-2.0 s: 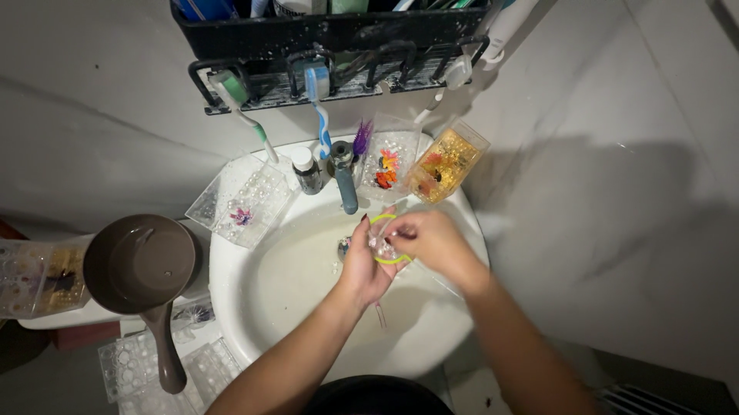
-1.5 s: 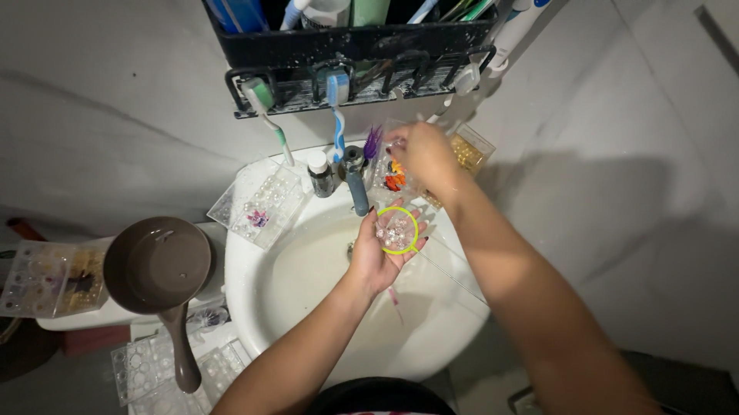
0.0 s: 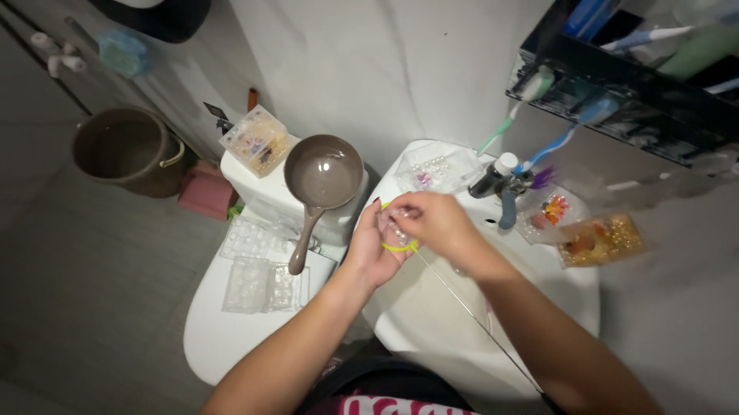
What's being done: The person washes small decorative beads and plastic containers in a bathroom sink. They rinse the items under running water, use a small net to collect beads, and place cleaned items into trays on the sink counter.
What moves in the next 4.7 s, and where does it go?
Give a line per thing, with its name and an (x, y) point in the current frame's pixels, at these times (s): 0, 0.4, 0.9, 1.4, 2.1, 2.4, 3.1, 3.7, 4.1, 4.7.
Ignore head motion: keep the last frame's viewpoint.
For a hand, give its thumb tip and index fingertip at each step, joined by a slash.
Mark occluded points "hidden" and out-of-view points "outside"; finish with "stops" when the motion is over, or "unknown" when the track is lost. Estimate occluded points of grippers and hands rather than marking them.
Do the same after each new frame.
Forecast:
small yellow-rimmed net with wire handle: (398, 228) (398, 220) (395, 215) (397, 212) (397, 211) (400, 210) (400, 210) (397, 210) (398, 213) (454, 279)
small white and blue ornament: hidden hidden hidden hidden (436, 174) (453, 156) (443, 173) (432, 187) stops
left hand: (379, 203)/(408, 199) (380, 193)/(412, 191) (381, 188)/(410, 188) (383, 186)/(411, 185) (384, 183)/(411, 184) (387, 183)/(413, 185) (387, 183)/(414, 185) (383, 183)/(410, 184) (385, 186)/(414, 188) (465, 248)/(478, 257)
right hand: (399, 217)/(393, 209) (463, 170)/(457, 166) (434, 171)/(430, 169) (442, 163)/(433, 161) (442, 180)/(444, 164) (452, 168)/(455, 155) (444, 180)/(445, 169) (442, 196)/(430, 180) (455, 177)/(452, 164) (466, 273)/(469, 261)

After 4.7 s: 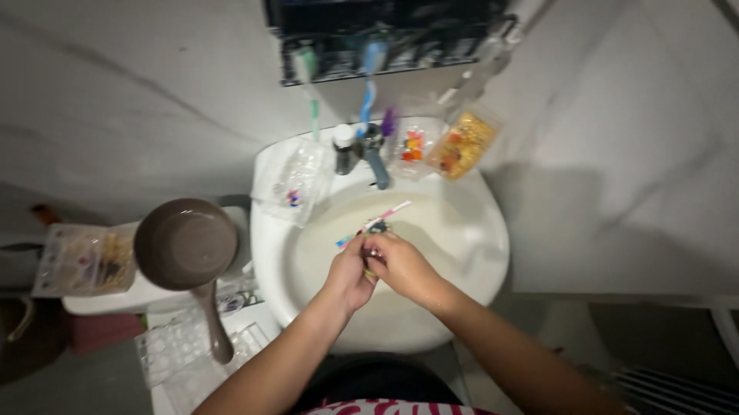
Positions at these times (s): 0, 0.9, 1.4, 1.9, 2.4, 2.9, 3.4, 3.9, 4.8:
small yellow-rimmed net with wire handle: (369, 265) (406, 265) (400, 242) (303, 265) (323, 274) (327, 279) (325, 274) stops
handful of white pearl beads: (381, 229) (381, 229) (381, 229) (381, 229) (381, 229) (378, 231) (375, 234) (434, 228) (455, 174)
left hand: (361, 233)/(377, 233) (394, 244)/(412, 247) (394, 223)/(412, 221) (296, 251)/(312, 237) (311, 259)/(329, 248) stops
right hand: (368, 259)/(365, 247) (424, 247)/(416, 244) (498, 133)/(486, 132) (483, 142)/(470, 137) (365, 246)/(375, 204) (365, 229)/(366, 217) (370, 226)/(371, 225) (425, 211)/(432, 220) (442, 159)/(437, 167)

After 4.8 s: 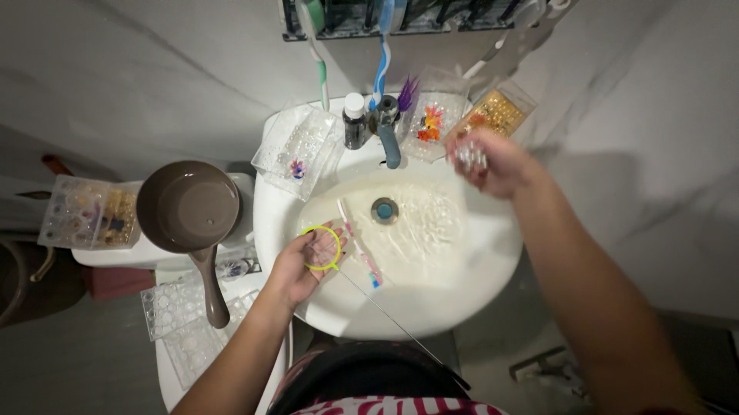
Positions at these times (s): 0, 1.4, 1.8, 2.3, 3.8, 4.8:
small yellow-rimmed net with wire handle: (322, 249) (289, 251) (294, 251) (325, 250) (332, 228) (332, 228)
handful of white pearl beads: (470, 158) (309, 139) (304, 149) (304, 149) hidden hidden
left hand: (311, 234)/(331, 225) (296, 231)/(317, 220) (304, 231)/(326, 221) (331, 249)/(331, 236) (348, 199)/(353, 206) (387, 222)/(378, 203)
right hand: (457, 140)/(450, 149) (311, 94)/(307, 116) (332, 115)/(317, 103) (415, 206)/(416, 191) (437, 183)/(434, 183) (394, 208)/(393, 200)

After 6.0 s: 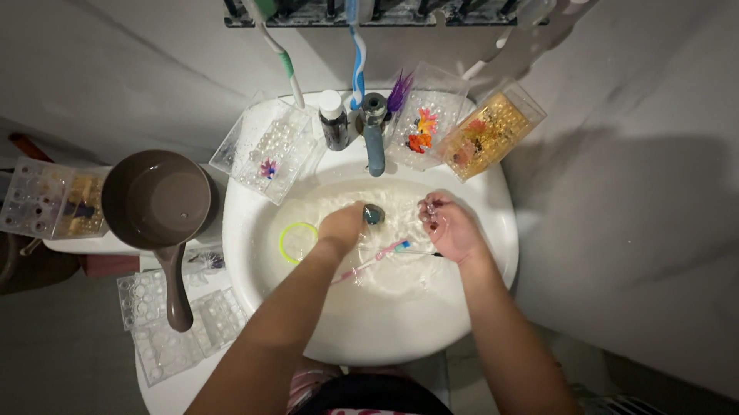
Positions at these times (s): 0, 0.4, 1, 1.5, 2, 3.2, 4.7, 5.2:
clear plastic box of white pearl beads: (269, 151) (269, 151) (269, 151) (269, 151) (269, 151) (269, 151) (269, 151) (279, 162)
left hand: (361, 222)/(361, 214) (359, 230)/(352, 218) (356, 233)/(352, 219) (361, 227)/(360, 206) (367, 203)/(367, 196) (397, 218)/(395, 189) (274, 360)/(305, 327) (270, 205)/(198, 149)
right hand: (437, 209)/(432, 203) (404, 211)/(393, 207) (378, 230)/(374, 226) (374, 228)/(374, 225) (410, 210)/(403, 205) (534, 126)/(529, 104) (260, 146)/(244, 138) (286, 143)/(278, 139)

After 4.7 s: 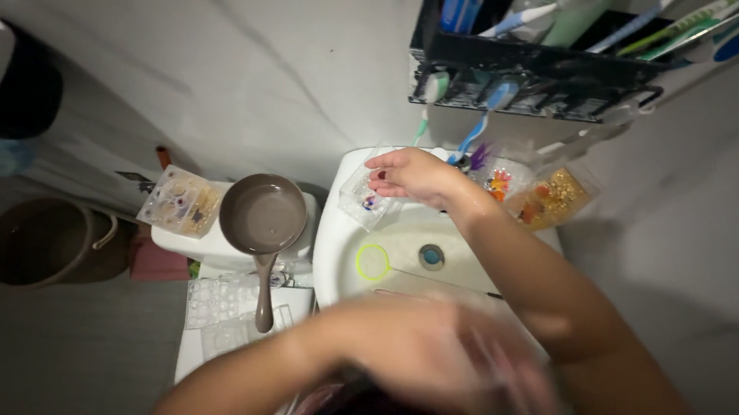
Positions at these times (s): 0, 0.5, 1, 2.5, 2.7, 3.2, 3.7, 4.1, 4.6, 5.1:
clear plastic box of white pearl beads: (369, 194) (380, 190) (386, 197) (383, 201) (395, 230) (447, 253) (457, 240) stops
left hand: (442, 328)/(468, 306) (381, 223)/(341, 171) (372, 227)/(342, 161) (385, 230)/(360, 185) (391, 260)/(372, 213) (435, 281)/(424, 233) (445, 264)/(439, 216) stops
right hand: (384, 175)/(368, 167) (411, 175)/(401, 171) (417, 182)/(398, 167) (484, 197)/(480, 175) (483, 183)/(486, 172) (467, 185)/(481, 171) (470, 172)/(470, 164) (473, 170)/(472, 166) stops

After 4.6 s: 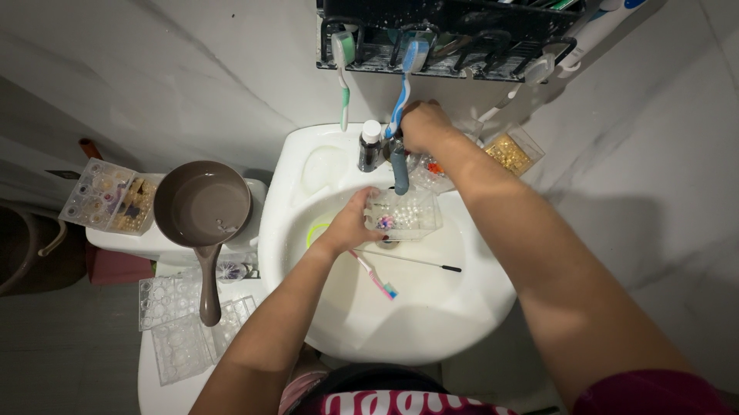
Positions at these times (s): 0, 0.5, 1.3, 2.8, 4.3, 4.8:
right hand: (411, 139)/(409, 134) (412, 137)/(407, 132) (415, 140)/(409, 132) (416, 143)/(409, 131) (400, 149)/(406, 132) (411, 147)/(411, 131)

